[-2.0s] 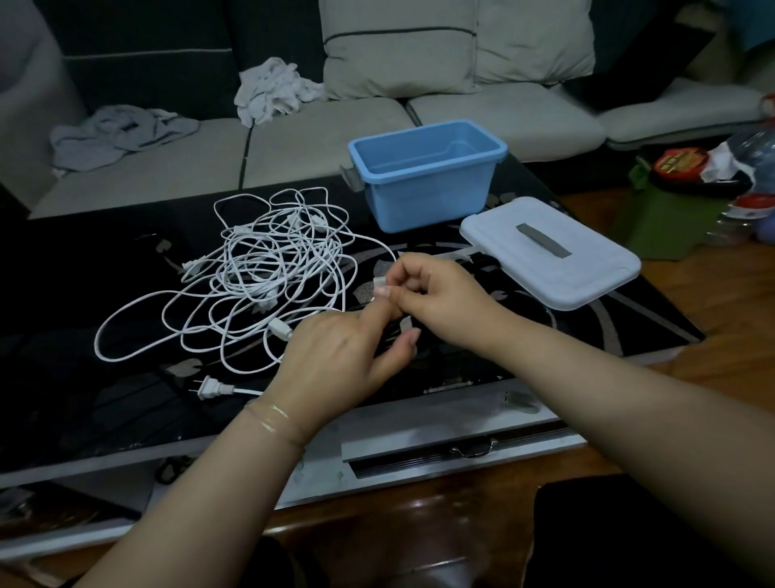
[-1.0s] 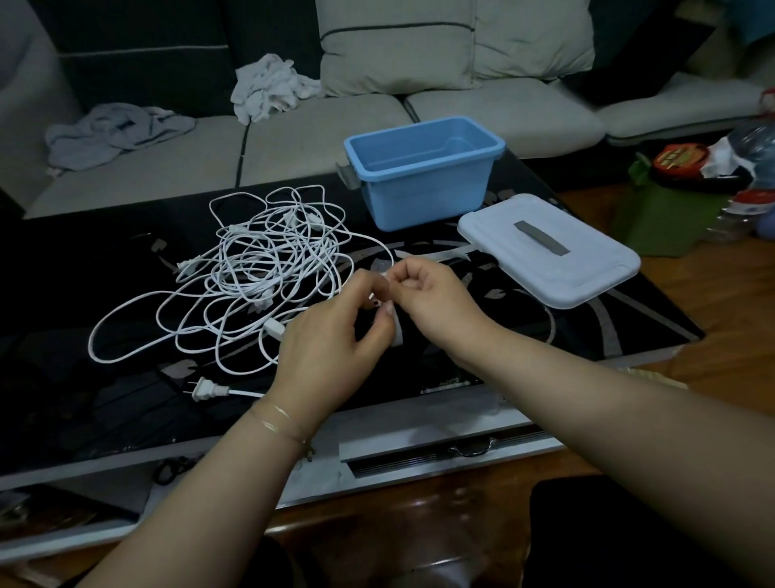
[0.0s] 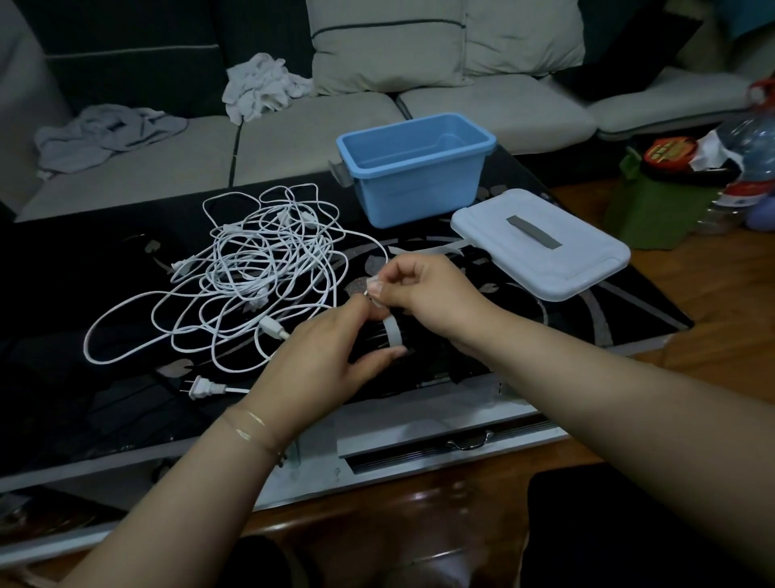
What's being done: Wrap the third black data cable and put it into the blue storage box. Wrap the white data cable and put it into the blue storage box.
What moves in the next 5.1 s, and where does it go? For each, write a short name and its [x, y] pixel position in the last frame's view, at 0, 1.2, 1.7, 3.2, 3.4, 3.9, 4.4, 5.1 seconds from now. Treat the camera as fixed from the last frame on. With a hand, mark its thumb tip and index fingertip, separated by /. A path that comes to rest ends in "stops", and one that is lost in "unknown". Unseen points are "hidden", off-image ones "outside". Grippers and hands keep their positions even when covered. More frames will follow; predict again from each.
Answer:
coiled black data cable: [412, 339] [390, 350] [378, 339] [359, 316] [352, 307] [365, 258] [406, 105] [377, 165]
grey velcro cable tie: [391, 325] [381, 296] [374, 286] [347, 271] [340, 260] [357, 224] [412, 85] hidden
left hand: [406, 350]/[384, 315] [384, 307]/[359, 299] [376, 296]/[356, 287] [357, 278]/[363, 249] [346, 262]/[353, 241] [321, 224]/[325, 219] [288, 204]/[296, 203] [284, 218]/[294, 220]
right hand: [366, 289]/[372, 292] [371, 279]/[374, 283] [371, 272]/[367, 281] [359, 290]/[368, 267] [354, 276]/[368, 258] [386, 244]/[396, 209] [424, 85]/[444, 73] [383, 136]/[413, 143]

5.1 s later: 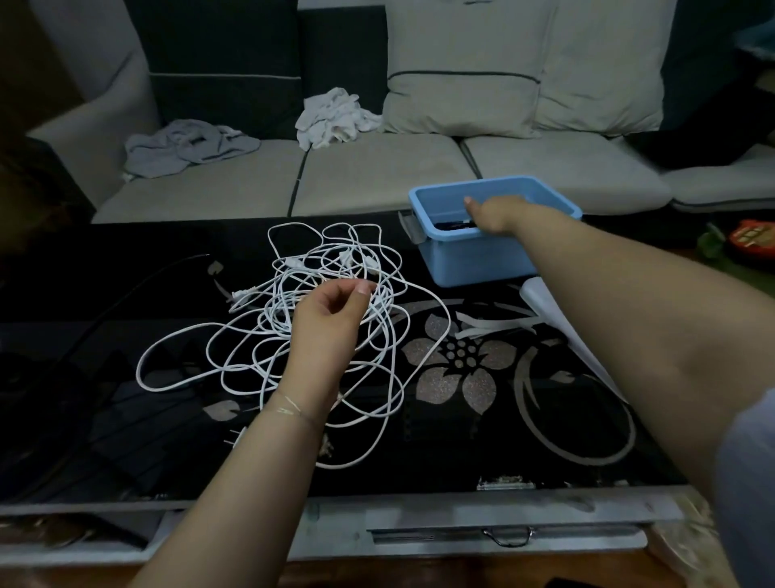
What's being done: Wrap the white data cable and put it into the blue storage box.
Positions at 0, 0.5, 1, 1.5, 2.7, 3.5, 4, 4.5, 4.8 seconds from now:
white cable with plug and socket: [402, 390] [402, 390] [402, 390] [367, 439] [477, 531] [425, 499] [470, 527] [447, 517] [434, 540]
left hand: [364, 281]/[372, 282] [375, 294]/[380, 298] [356, 352]/[364, 330] [351, 416]/[352, 395] [417, 385]/[451, 409] [372, 340]/[409, 322] [426, 396]/[439, 433] [430, 396]/[453, 449] [402, 375]/[468, 394]
right hand: [466, 197]/[492, 204] [446, 207]/[456, 207] [386, 328]/[404, 312] [374, 407]/[375, 381] [426, 374]/[419, 383] [410, 442]/[395, 420] [425, 430]/[446, 444] [424, 399]/[457, 408] [421, 373]/[409, 401]

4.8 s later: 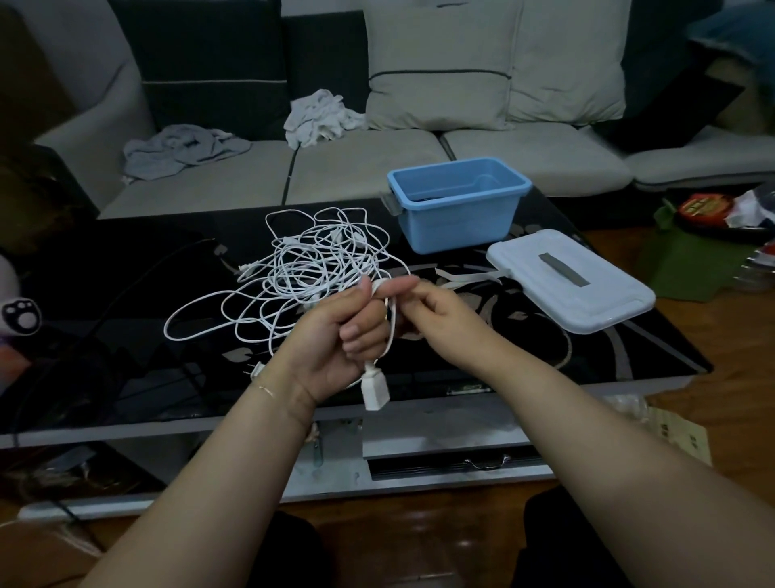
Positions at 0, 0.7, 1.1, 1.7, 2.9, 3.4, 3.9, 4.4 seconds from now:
white cable with plug and socket: [386, 330] [354, 331] [374, 348] [385, 320] [359, 334] [375, 335] [340, 327] [338, 328]
left hand: [375, 282]/[421, 291] [331, 267]/[347, 277] [371, 288]/[379, 310] [387, 300]/[388, 341] [347, 282]/[350, 302] [369, 317]/[372, 350] [333, 273]/[370, 295] [322, 272]/[353, 264]
right hand: [392, 289]/[384, 310] [355, 352]/[385, 357] [369, 353]/[410, 361] [400, 280]/[416, 302] [352, 342]/[354, 340] [372, 324]/[382, 327] [366, 307]/[360, 323] [355, 351]/[346, 342]

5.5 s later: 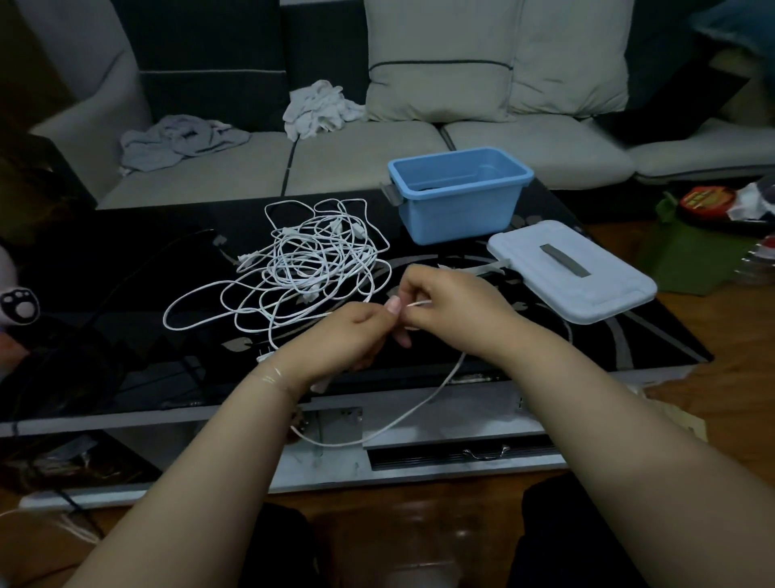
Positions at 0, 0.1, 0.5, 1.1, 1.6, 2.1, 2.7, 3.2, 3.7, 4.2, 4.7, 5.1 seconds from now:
white cable with plug and socket: [397, 310] [389, 316] [383, 297] [334, 305] [356, 323] [395, 308] [354, 314] [345, 329] [397, 303] [396, 321] [378, 317] [341, 303]
left hand: [398, 295]/[406, 344] [401, 306]/[406, 344] [378, 281]/[407, 315] [327, 258]/[365, 252] [349, 260]/[376, 279] [395, 284]/[413, 322] [348, 261]/[388, 262] [337, 258]/[359, 256] [391, 280]/[422, 322] [405, 286]/[417, 326] [381, 279]/[411, 274] [355, 272]/[370, 249]
right hand: [393, 311]/[407, 306] [393, 305]/[399, 303] [403, 280]/[411, 289] [363, 330]/[364, 324] [351, 346]/[358, 359] [396, 280]/[417, 313] [368, 318]/[365, 318] [355, 345]/[359, 356] [414, 264]/[435, 291] [426, 251]/[429, 286] [398, 279]/[397, 309] [360, 332]/[360, 330]

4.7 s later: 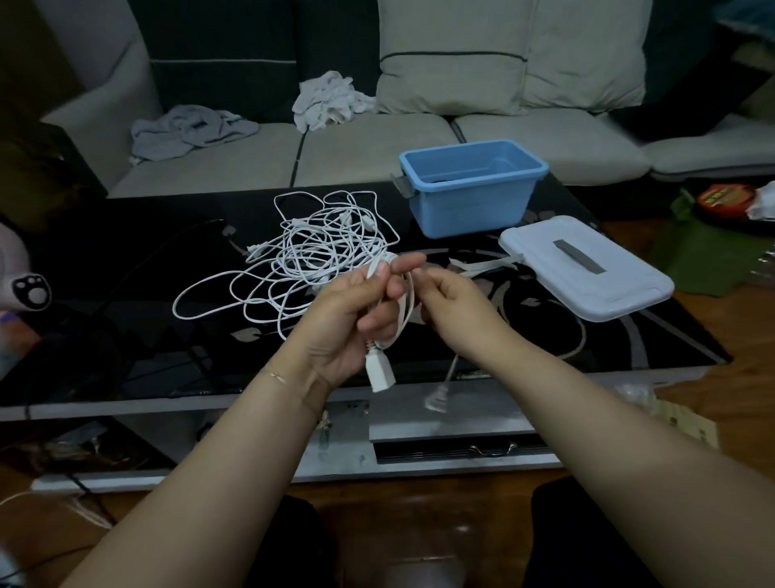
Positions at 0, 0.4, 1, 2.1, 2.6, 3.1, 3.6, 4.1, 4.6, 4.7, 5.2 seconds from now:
white cable with plug and socket: [390, 309] [352, 294] [366, 291] [394, 342] [397, 310] [425, 298] [423, 296] [426, 301] [415, 295] [413, 291] [397, 277]
black velcro cable tie: hidden hidden hidden hidden hidden [507, 283] [531, 265] [510, 269] [516, 272] [515, 266] [464, 270]
left hand: [394, 270]/[425, 266] [367, 262]/[382, 240] [377, 270]/[381, 244] [374, 261]/[388, 307] [382, 264]/[380, 290] [410, 256]/[404, 280] [409, 255]/[406, 277] [411, 261]/[410, 279] [399, 256]/[402, 274] [397, 253]/[399, 271] [380, 239]/[381, 257]
right hand: [410, 271]/[408, 301] [371, 324]/[371, 322] [372, 353]/[372, 341] [384, 296]/[390, 292] [447, 241]/[434, 256] [500, 284]/[516, 282] [530, 258]/[524, 273] [513, 261]/[497, 271] [513, 269]/[530, 271] [510, 262]/[524, 256] [455, 259]/[472, 257]

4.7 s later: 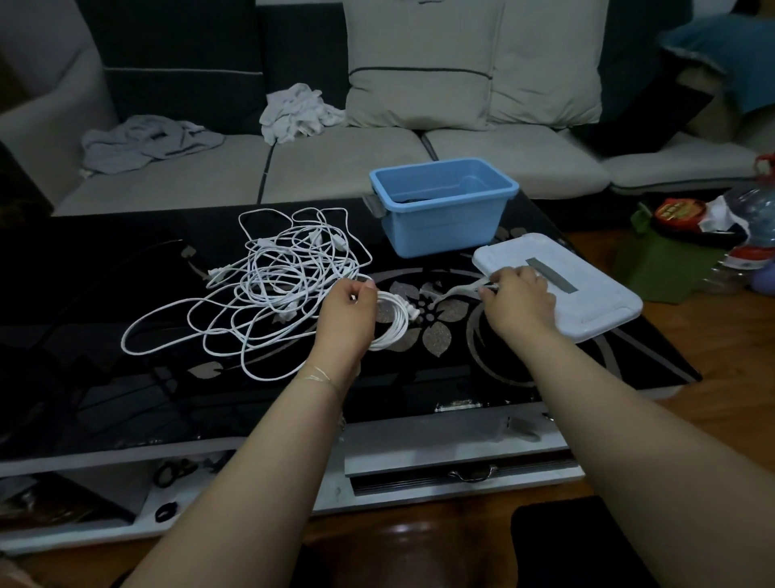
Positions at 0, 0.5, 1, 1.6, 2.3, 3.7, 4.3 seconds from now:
white cable with plug and socket: [387, 320] [369, 306] [371, 311] [391, 332] [385, 336] [398, 359] [422, 390]
black velcro cable tie: [490, 287] [440, 292] [437, 245] [399, 278] [468, 284] [473, 321] [427, 342]
left hand: [369, 280]/[372, 300] [351, 266]/[352, 285] [351, 272]/[372, 283] [384, 280]/[392, 313] [380, 283]/[397, 296] [390, 312]/[393, 325] [444, 360]/[443, 361]
right hand: [485, 284]/[499, 277] [430, 281]/[447, 278] [438, 234]/[441, 241] [409, 277]/[411, 278] [457, 254]/[458, 277] [469, 227]/[464, 304] [455, 244]/[434, 283]

